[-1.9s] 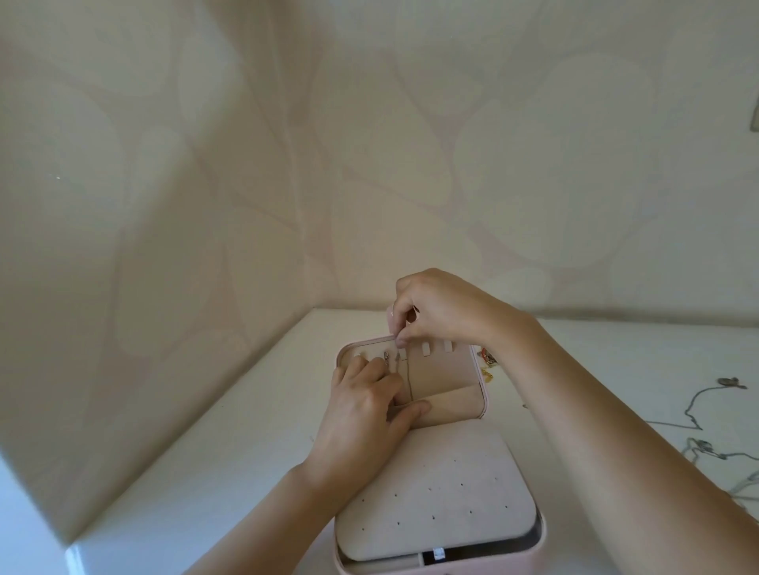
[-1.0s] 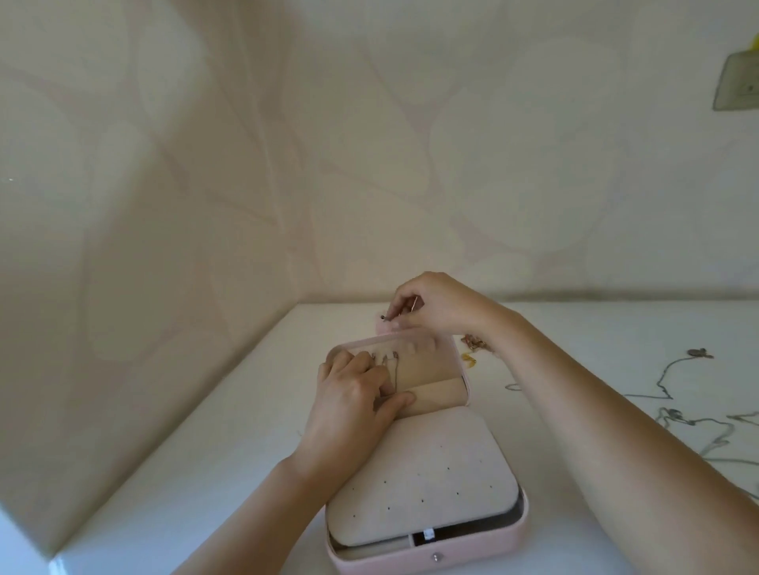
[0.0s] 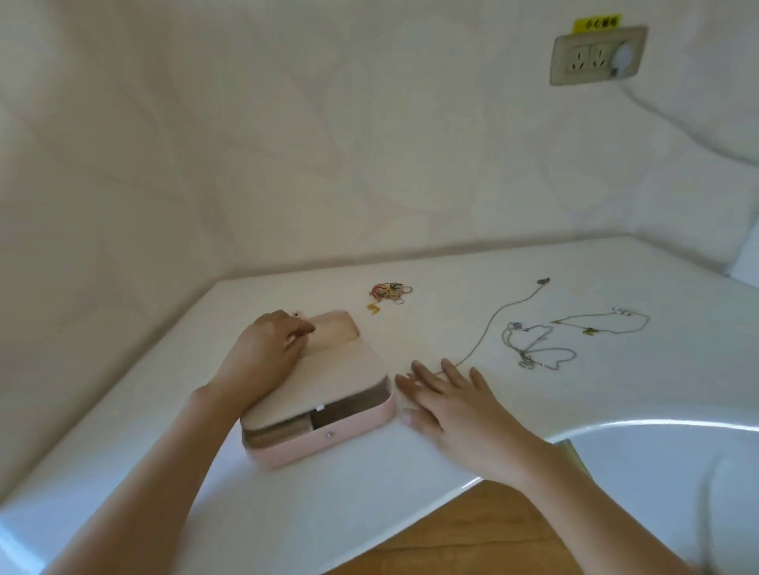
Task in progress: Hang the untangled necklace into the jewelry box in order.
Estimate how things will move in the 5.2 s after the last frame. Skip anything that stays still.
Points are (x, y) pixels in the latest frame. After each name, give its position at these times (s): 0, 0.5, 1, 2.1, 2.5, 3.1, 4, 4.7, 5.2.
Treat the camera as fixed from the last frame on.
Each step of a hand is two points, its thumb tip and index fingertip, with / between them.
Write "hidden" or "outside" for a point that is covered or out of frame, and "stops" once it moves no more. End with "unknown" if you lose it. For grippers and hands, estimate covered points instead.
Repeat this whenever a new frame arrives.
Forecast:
pink jewelry box: (315, 389) (313, 393) (313, 393) (313, 393) (313, 393) (314, 389) (308, 377) stops
silver chain necklace: (542, 354) (542, 356) (520, 392) (461, 313) (395, 314) (327, 271) (320, 286) (312, 306) (313, 305)
long rose-gold chain: (484, 332) (470, 366) stops
left hand: (303, 334)/(314, 328) (421, 358)/(444, 349) (504, 415)/(529, 385) (435, 289)/(432, 311) (349, 283)/(361, 296) (326, 334)/(317, 341) (324, 338)/(293, 342) (319, 343)/(292, 344) (317, 340)/(291, 343)
right hand: (399, 411)/(396, 372) (503, 384)/(503, 350) (531, 450)/(519, 437) (504, 275)/(497, 279) (410, 228)/(399, 239) (309, 212)/(304, 221) (292, 227)/(286, 231) (306, 274)/(299, 280) (301, 270)/(302, 277)

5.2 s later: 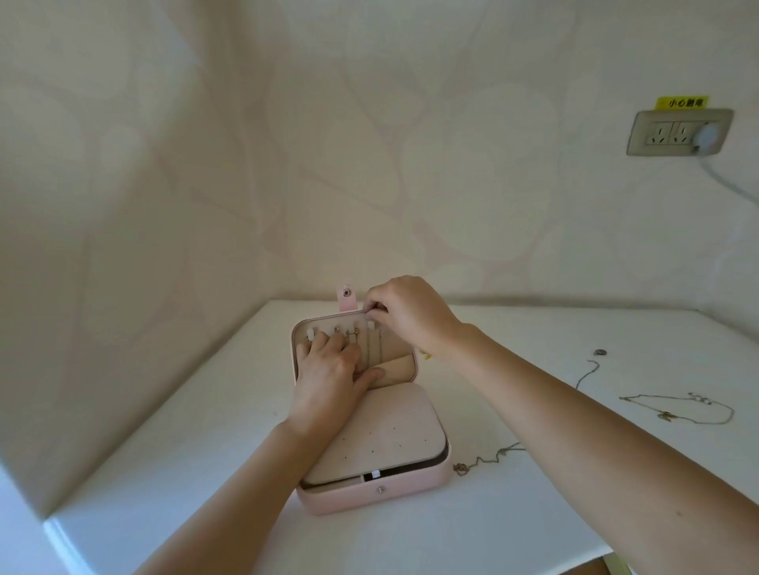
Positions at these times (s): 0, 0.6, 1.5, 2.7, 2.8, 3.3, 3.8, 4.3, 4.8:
pink jewelry box: (370, 417) (369, 416) (374, 432) (390, 448) stops
silver chain necklace: (374, 344) (376, 347) (374, 362) stops
silver necklace with small round pendant: (569, 436) (569, 436) (569, 436) (622, 480) (624, 483) (618, 491) (629, 493) (657, 476) (548, 404)
left hand: (374, 381)/(351, 381) (375, 383)/(350, 382) (366, 365)/(357, 377) (618, 557)/(609, 492) (613, 558)/(604, 497) (610, 556)/(599, 525) (636, 541)/(605, 542) (578, 439)/(579, 453) (499, 317)/(513, 336)
right hand: (371, 310)/(369, 316) (369, 319)/(370, 325) (619, 415)/(598, 408) (628, 547)/(622, 527) (632, 541)/(627, 530) (624, 552)/(631, 559) (629, 551)/(618, 524) (644, 411)/(629, 422) (589, 377)/(534, 369)

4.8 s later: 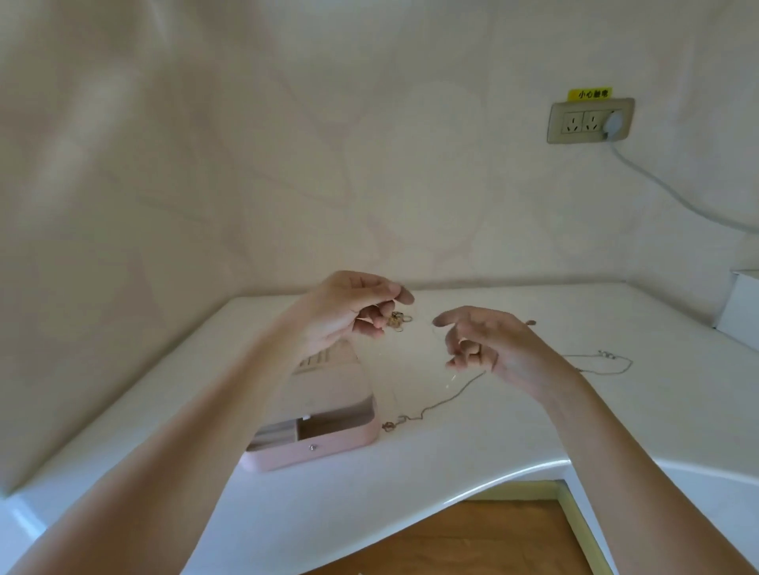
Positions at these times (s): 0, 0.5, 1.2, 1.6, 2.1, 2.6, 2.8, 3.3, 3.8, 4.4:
pink jewelry box: (318, 407) (318, 407) (306, 397) (304, 392) (306, 385) stops
silver necklace with small round pendant: (436, 356) (352, 341) (321, 283) (320, 288) (312, 279) (300, 283) (303, 286) (305, 298) (312, 318) (313, 325)
left hand: (400, 288)/(411, 303) (345, 256)/(342, 289) (305, 355)/(297, 363) (309, 352)/(288, 356) (309, 348)/(285, 353) (307, 348)/(285, 351) (308, 350)/(284, 356) (308, 347)/(285, 352) stops
right hand: (460, 328)/(434, 331) (333, 280)/(349, 294) (313, 228)/(310, 244) (299, 212)/(296, 227) (289, 204)/(285, 222) (280, 215)/(278, 231) (280, 217)/(280, 233) (287, 242)/(283, 256) (306, 296)/(309, 296) (309, 302)/(307, 303)

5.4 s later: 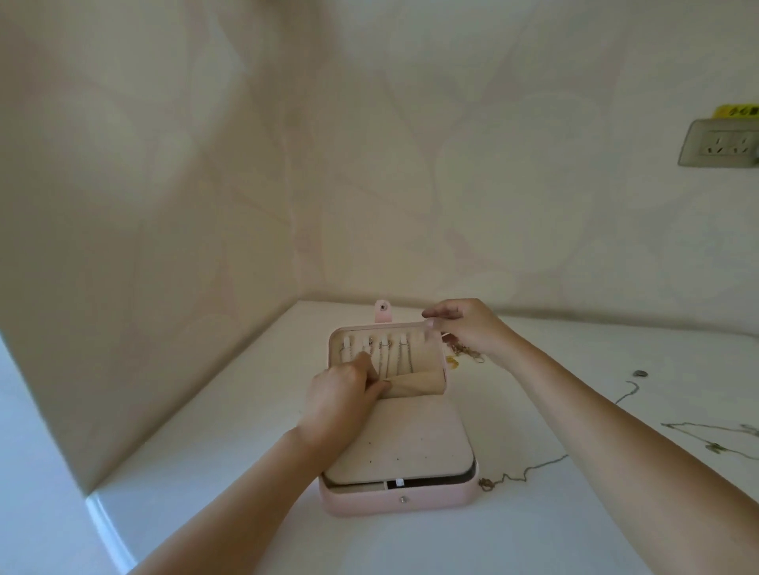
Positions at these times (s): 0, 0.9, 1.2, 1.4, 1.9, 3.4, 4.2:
pink jewelry box: (396, 423) (399, 403) stops
long rose-gold chain: (561, 459) (561, 459) (566, 449) (563, 455) (506, 448) (530, 457) (491, 388)
left hand: (386, 372)/(372, 373) (482, 370)/(487, 360) (542, 482)/(535, 457) (518, 515)/(529, 458) (452, 550)/(449, 470) (593, 416)/(593, 426) (506, 358)/(503, 369)
right hand: (426, 325)/(422, 320) (587, 371)/(606, 368) (590, 370)/(580, 371) (594, 378)/(570, 363) (653, 436)/(618, 394) (577, 404)/(578, 405) (596, 365)/(580, 341)

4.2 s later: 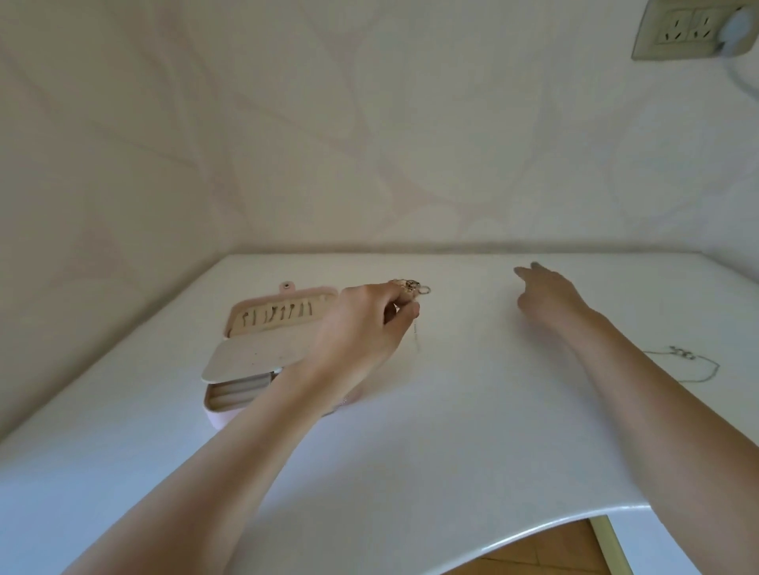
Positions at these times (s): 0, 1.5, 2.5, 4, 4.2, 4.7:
long rose-gold chain: (415, 332) (294, 377) (298, 370) (293, 363) stops
small oval pendant: hidden (368, 342) (373, 334) (377, 327) stops
left hand: (415, 300)/(414, 313) (365, 270)/(367, 281) (378, 281)/(377, 289) (369, 275)/(374, 277) (371, 274)/(376, 274) (370, 273)/(372, 283)
right hand: (532, 297)/(519, 274) (377, 356)/(369, 332) (374, 351)/(371, 325) (380, 344)/(374, 312) stops

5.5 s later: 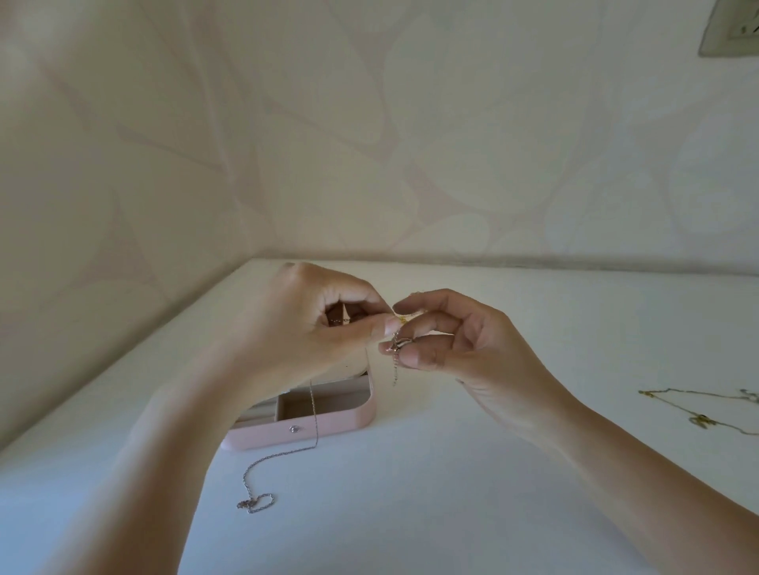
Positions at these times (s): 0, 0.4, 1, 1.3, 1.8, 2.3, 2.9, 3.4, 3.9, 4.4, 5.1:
long rose-gold chain: (314, 409) (331, 425) (412, 296) (388, 286) (399, 314) (417, 411) (425, 411) (422, 401) (424, 399) (429, 396) (434, 395)
small oval pendant: (397, 345) (413, 370) (501, 295) (501, 304) (464, 332) (459, 383) (462, 382) stops
left hand: (401, 322)/(401, 336) (420, 344)/(415, 343) (310, 283)/(298, 317) (217, 260)/(230, 267) (220, 284)/(256, 240) (369, 308)/(380, 302) (414, 321)/(424, 354) (427, 325)/(430, 352) (433, 316)/(423, 324) (427, 308)/(433, 317) (417, 299)/(426, 308)
right hand: (396, 357)/(394, 311) (420, 364)/(409, 322) (547, 272)/(553, 255) (548, 278)/(555, 262) (533, 277)/(534, 248) (493, 285)/(497, 271) (446, 329)/(434, 327) (423, 331)/(416, 325) (433, 336)/(443, 339) (438, 332)/(450, 336) (448, 330)/(433, 325)

